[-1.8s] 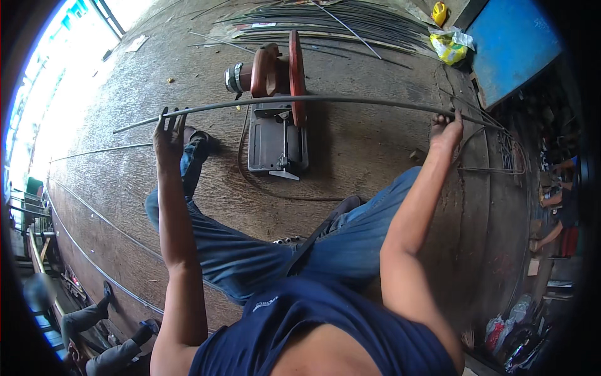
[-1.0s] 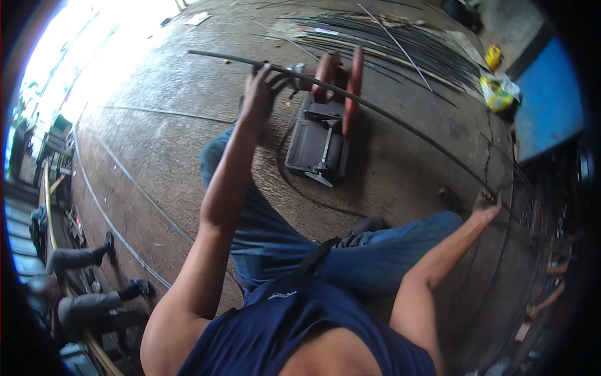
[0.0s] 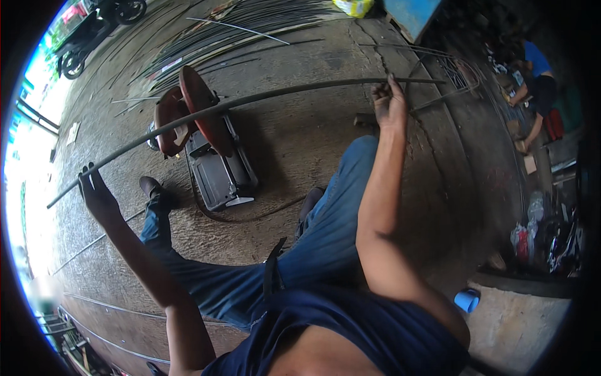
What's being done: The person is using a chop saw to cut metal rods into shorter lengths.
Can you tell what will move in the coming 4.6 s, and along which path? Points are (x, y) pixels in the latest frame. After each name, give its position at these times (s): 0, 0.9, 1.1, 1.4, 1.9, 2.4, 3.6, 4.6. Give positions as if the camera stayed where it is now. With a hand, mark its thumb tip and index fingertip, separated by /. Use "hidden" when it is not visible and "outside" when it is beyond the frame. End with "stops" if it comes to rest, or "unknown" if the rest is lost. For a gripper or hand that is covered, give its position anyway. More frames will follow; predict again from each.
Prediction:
shorter steel rod: (246, 100) (205, 109) (216, 110) (200, 111) hidden hidden hidden hidden
long steel rod: (92, 243) (92, 243) (92, 243) (92, 243) (92, 243) (92, 243) (92, 243) (104, 223)
left hand: (94, 173)/(90, 163) (118, 144)/(120, 135) (113, 156)/(111, 144) (89, 170)/(86, 162) (64, 89)/(63, 75) (77, 144)/(82, 130) (137, 200)/(134, 201) (161, 208)/(159, 203)
right hand: (392, 77)/(390, 76) (414, 96)/(412, 98) (412, 91)/(410, 93) (418, 83)/(415, 75) (349, 34)/(338, 29) (346, 52)/(339, 49) (342, 55)/(337, 57) (329, 100)/(333, 99)

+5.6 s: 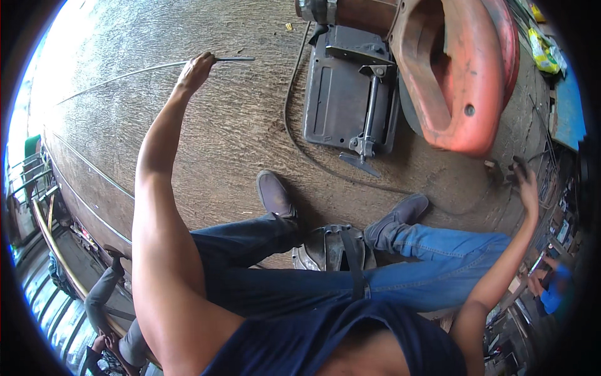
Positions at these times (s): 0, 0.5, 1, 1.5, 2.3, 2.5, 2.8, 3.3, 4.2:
long steel rod: (136, 72) (153, 101) (172, 82) (169, 68) (193, 60) (203, 58) (198, 54) (273, 49) (176, 68)
left hand: (212, 62)/(215, 62) (292, 63)/(290, 62) (282, 59)/(272, 38) (224, 58)/(223, 56) (265, 51)/(263, 50) (272, 56)/(268, 46) (234, 55)/(232, 52) (288, 46)/(287, 35) (459, 12)/outside
right hand: (516, 167)/(514, 159) (523, 170)/(522, 161) (522, 179)/(523, 171) (519, 181)/(518, 175) (520, 180)/(520, 172) (519, 180)/(519, 172) (515, 188)/(517, 182) (515, 184)/(519, 177) (430, 78)/(420, 68)

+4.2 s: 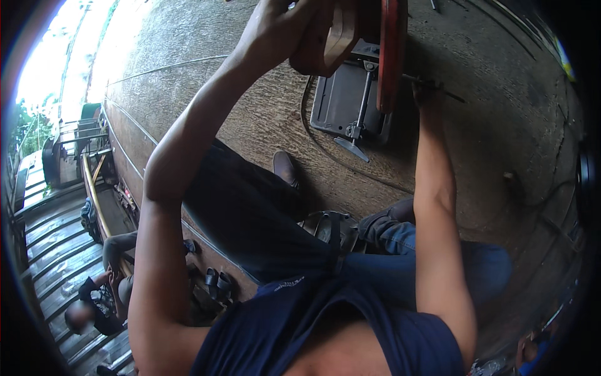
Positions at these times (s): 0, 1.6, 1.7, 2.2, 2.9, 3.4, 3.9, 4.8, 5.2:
long steel rod: (202, 58) (278, 52) (280, 51) (293, 53) (401, 74) (388, 72) stops
red chop saw: (357, 52) (357, 69) (357, 70) (356, 71) (359, 70) (359, 62) stops
left hand: outside outside outside outside outside (296, 43)/(304, 8) (302, 44)/(306, 10) (298, 28)/(299, 9) (320, 49)/(324, 16)
right hand: (441, 81)/(430, 71) (497, 106)/(491, 100) (507, 119)/(502, 113) (464, 91)/(453, 82) (480, 105)/(475, 103) (468, 95)/(462, 95) (456, 86)/(447, 85) (436, 76)/(434, 84) (423, 71)/(416, 74)

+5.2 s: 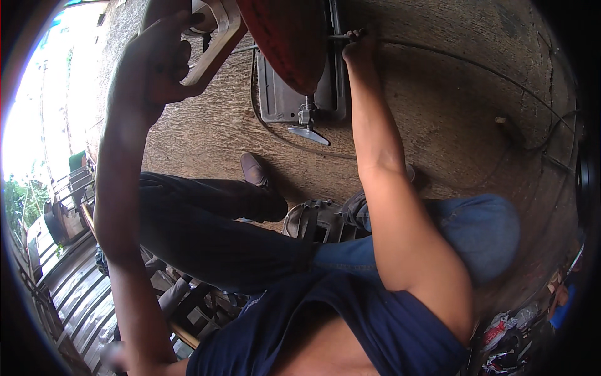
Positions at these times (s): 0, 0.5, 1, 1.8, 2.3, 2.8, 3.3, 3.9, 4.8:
long steel rod: (333, 38) (332, 37) (333, 38) (338, 38) (347, 33) (345, 33) (345, 33) (342, 35) (340, 35)
left hand: (199, 60)/(196, 21) (178, 28)/(193, 23) (177, 27)/(192, 26) (197, 59)/(201, 55) (206, 83)/(213, 76) (198, 84)/(213, 80) (201, 103)/(207, 80) (195, 95)/(207, 82) (200, 82)/(213, 80)
right hand: (373, 26)/(364, 32) (368, 29)/(363, 36) (368, 30)/(364, 33) (359, 29)/(350, 29) (350, 34)/(343, 39) (353, 34)/(342, 44) stops

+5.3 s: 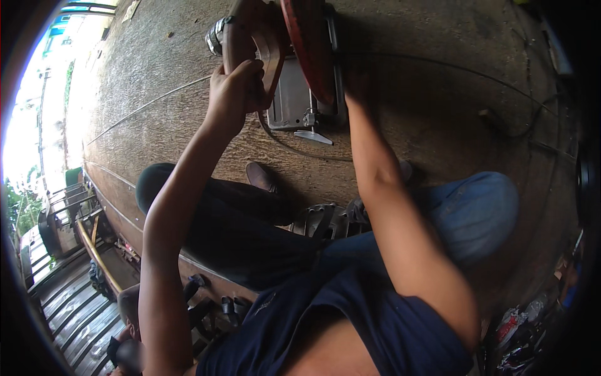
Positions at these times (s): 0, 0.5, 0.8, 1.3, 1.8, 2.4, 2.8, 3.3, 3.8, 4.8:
red chop saw: (289, 56) (282, 65) (274, 63) (274, 70) (273, 77) (274, 76) (274, 76) (272, 73) (277, 73) (278, 67)
left hand: (254, 61)/(255, 66) (266, 54)/(265, 58) (272, 53)/(271, 55) (277, 52)/(275, 53) (273, 47)/(277, 42) (272, 45)/(274, 40) (272, 47)/(274, 44) (270, 47)/(273, 48) (271, 51)/(270, 53) (266, 46)/(268, 56)
right hand: (353, 62)/(351, 65) (324, 128)/(327, 124) (324, 125)/(324, 128) (329, 123)/(323, 123) (327, 122)/(325, 124) (336, 119)/(330, 119) (312, 136)/(328, 126) (336, 121)/(322, 123) (325, 133)/(336, 132) (311, 129)/(323, 126)

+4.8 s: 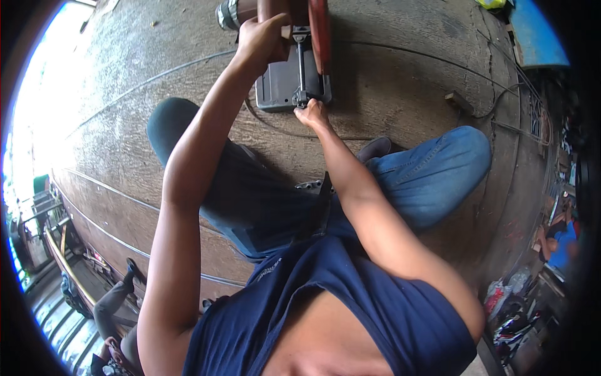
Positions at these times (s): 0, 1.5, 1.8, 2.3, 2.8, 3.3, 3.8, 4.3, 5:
red chop saw: (291, 38) (294, 9) (297, 6) (296, 16) (295, 25) (297, 28) (295, 30) stops
left hand: (287, 18)/(282, 28) outside outside outside (264, 12)/(257, 9) (271, 4)/(273, 7) (258, 14)/(268, 14) (264, 24)/(268, 20) (277, 30)/(272, 23)
right hand: (297, 109)/(307, 108) outside outside outside outside (300, 12)/(320, 3) (301, 16)/(326, 5) (304, 16)/(326, 6) (305, 19)/(319, 15)

